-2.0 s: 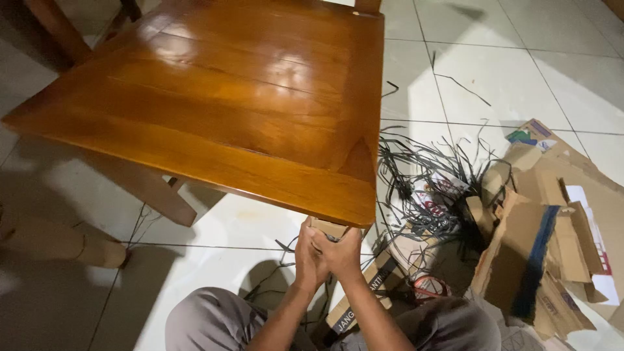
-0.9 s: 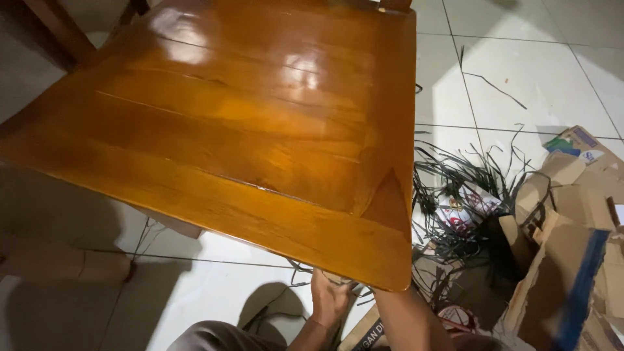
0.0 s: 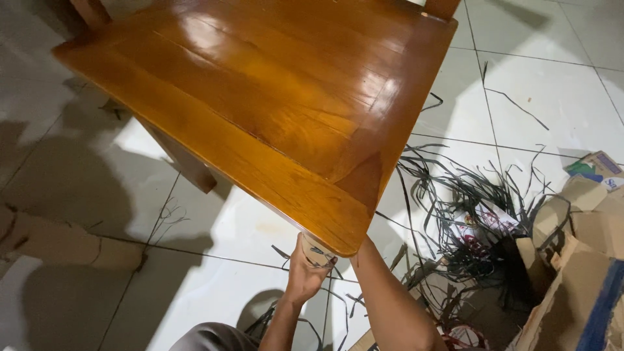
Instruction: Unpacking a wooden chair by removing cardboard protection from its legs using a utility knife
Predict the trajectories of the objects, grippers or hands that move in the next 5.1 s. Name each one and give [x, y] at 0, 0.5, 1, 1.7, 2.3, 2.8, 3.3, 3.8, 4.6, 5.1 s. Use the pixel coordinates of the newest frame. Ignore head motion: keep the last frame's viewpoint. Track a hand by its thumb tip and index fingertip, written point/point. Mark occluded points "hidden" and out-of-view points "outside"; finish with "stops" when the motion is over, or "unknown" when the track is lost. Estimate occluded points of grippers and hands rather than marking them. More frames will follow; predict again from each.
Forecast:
wooden chair: [283, 102] [284, 96] [287, 103] [281, 127] [288, 114] [301, 111] [315, 110] [313, 107] [304, 117] [304, 117]
left hand: [334, 261]/[319, 235] [319, 270]/[307, 246] [313, 277]/[278, 252] [299, 278]/[283, 274] [259, 267]/[239, 268] [241, 254]/[222, 245] [224, 245]/[215, 235] [217, 239]/[209, 237] [293, 260]/[298, 260] [370, 303]/[371, 301]
right hand: [358, 197]/[349, 200] [355, 200]/[344, 206] [353, 200]/[342, 224] [404, 152]/[408, 142] [408, 176]/[412, 165] [403, 185]/[416, 191] [404, 217]/[421, 225] [402, 227]/[418, 234] [357, 309]/[353, 297] [365, 320]/[364, 311]

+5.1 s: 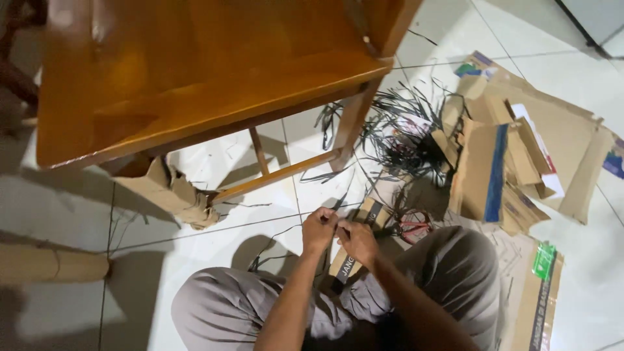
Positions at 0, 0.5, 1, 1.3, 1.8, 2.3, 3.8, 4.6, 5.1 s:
cardboard piece with blue stripe: [481, 171] [481, 171] [481, 171] [481, 171] [481, 171] [477, 163] [357, 205] [340, 209] [331, 213]
left hand: [335, 215]/[336, 215] [349, 230]/[350, 230] [347, 228]/[348, 228] [352, 227]/[354, 227] [408, 239]/[411, 234] [426, 220]/[428, 211] [369, 228]/[365, 215] [289, 221]/[279, 227] [256, 237]/[255, 235]
right hand: [335, 231]/[333, 225] [383, 231]/[383, 225] [369, 237]/[373, 232] [369, 231]/[373, 228] [455, 197]/[462, 191] [480, 202]/[478, 205] [451, 237]/[461, 205] [414, 215]/[423, 191] [407, 213]/[411, 196]

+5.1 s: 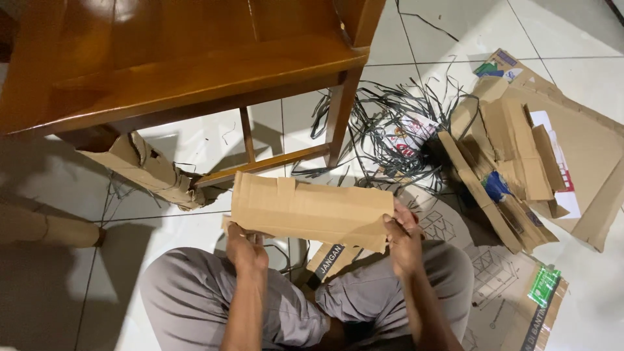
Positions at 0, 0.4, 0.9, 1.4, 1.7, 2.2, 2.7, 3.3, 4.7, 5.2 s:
cardboard piece with blue stripe: [312, 210] [266, 182] [261, 169] [262, 163] [264, 160] [265, 159] [263, 159] [263, 160] [276, 195] [286, 192]
orange-handled scissors: [401, 226] [401, 226] [401, 226] [401, 226] [401, 226] [401, 226] [401, 226] [401, 226] [401, 226] [387, 234]
left hand: [235, 226]/[237, 223] [226, 206]/[217, 199] [259, 189]/[243, 154] [250, 183]/[249, 147] [250, 185]/[239, 153] [241, 179]/[233, 177] [245, 177]/[237, 173] [249, 175]/[230, 153] [286, 209]/[286, 210] [293, 217]/[295, 225]
right hand: [389, 218]/[397, 200] [327, 175]/[335, 154] [312, 172]/[310, 152] [298, 171]/[284, 142] [294, 166]/[287, 143] [300, 164]/[292, 144] [298, 165]/[293, 143] [303, 158]/[296, 151] [355, 210]/[361, 204] [383, 224]/[385, 219]

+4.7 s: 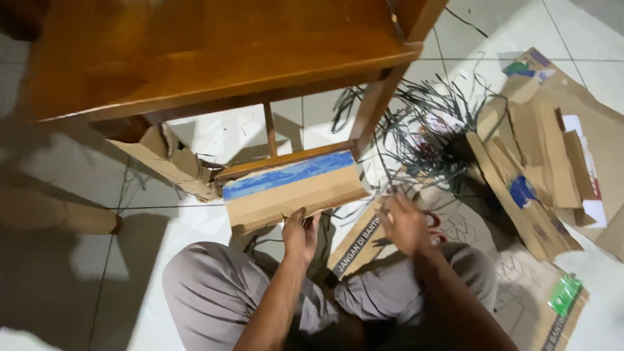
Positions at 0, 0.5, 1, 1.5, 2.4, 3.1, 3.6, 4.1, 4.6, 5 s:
cardboard piece with blue stripe: [294, 192] [305, 190] [297, 187] [299, 188] [309, 192] [309, 192] [311, 194] [297, 187] [305, 201] [288, 195]
orange-handled scissors: [427, 227] [405, 236] [394, 227] [389, 252] [332, 244] [335, 250] [336, 247] [348, 247] [370, 232] [358, 233]
left hand: [304, 206]/[303, 207] [311, 215]/[313, 224] [304, 211]/[310, 215] [307, 210]/[310, 217] [312, 215]/[305, 231] [314, 217]/[318, 224] [319, 217]/[320, 222] [306, 214]/[308, 221] [307, 222]/[305, 229] [290, 213]/[280, 216]
right hand: [377, 212]/[384, 206] [402, 226]/[404, 221] [410, 235]/[390, 215] [378, 241]/[375, 235] [319, 237]/[331, 259] [319, 248]/[325, 256] [322, 245]/[329, 245] [338, 258]/[343, 262] [370, 247]/[360, 223] [359, 232]/[352, 215]

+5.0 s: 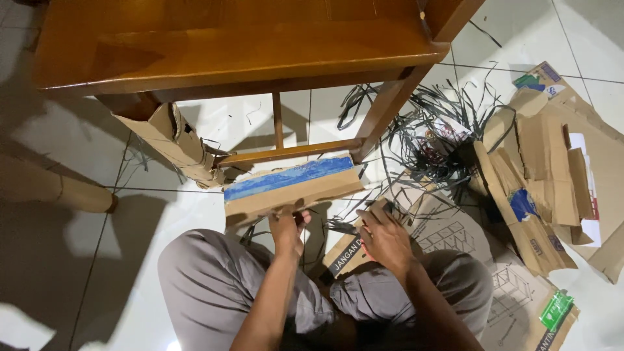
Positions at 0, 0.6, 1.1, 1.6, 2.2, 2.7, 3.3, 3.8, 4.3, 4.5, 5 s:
cardboard piece with blue stripe: [293, 188] [288, 152] [284, 146] stops
left hand: [293, 205]/[282, 208] [285, 153]/[288, 156] [279, 174]/[266, 135] [258, 162]/[256, 168] [261, 159]/[259, 166] [267, 157]/[265, 136] [265, 151]/[269, 133] [281, 162]/[276, 175] [273, 133]/[278, 138] [276, 141]/[278, 142] [280, 136]/[281, 136]
right hand: [361, 231]/[356, 213] [313, 157]/[308, 147] [306, 141]/[296, 131] [308, 152]/[309, 138] [317, 158]/[306, 136] [314, 157]/[311, 141] [313, 159]/[312, 147] [313, 156]/[310, 144] [301, 158]/[310, 141] stops

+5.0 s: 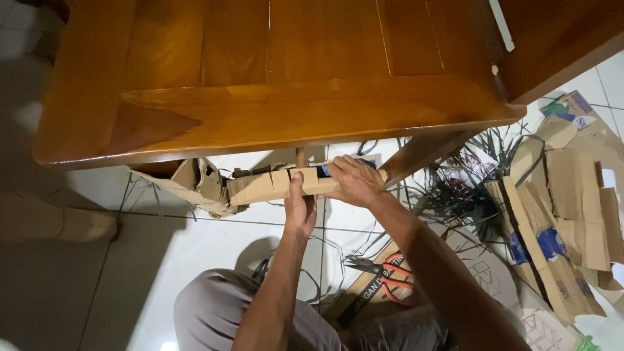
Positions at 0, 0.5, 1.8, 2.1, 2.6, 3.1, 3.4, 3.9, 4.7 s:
left hand: [301, 170]/[301, 167] [299, 171]/[303, 173] [302, 170]/[300, 163] [305, 174]/[301, 168] [320, 189]/[308, 193] [285, 202]/[271, 193] [286, 205]/[277, 181] [295, 197]/[279, 186] [279, 204]/[276, 203]
right hand: [319, 195]/[335, 175] [322, 201]/[330, 174] [324, 196]/[330, 176] [325, 194]/[326, 169] stops

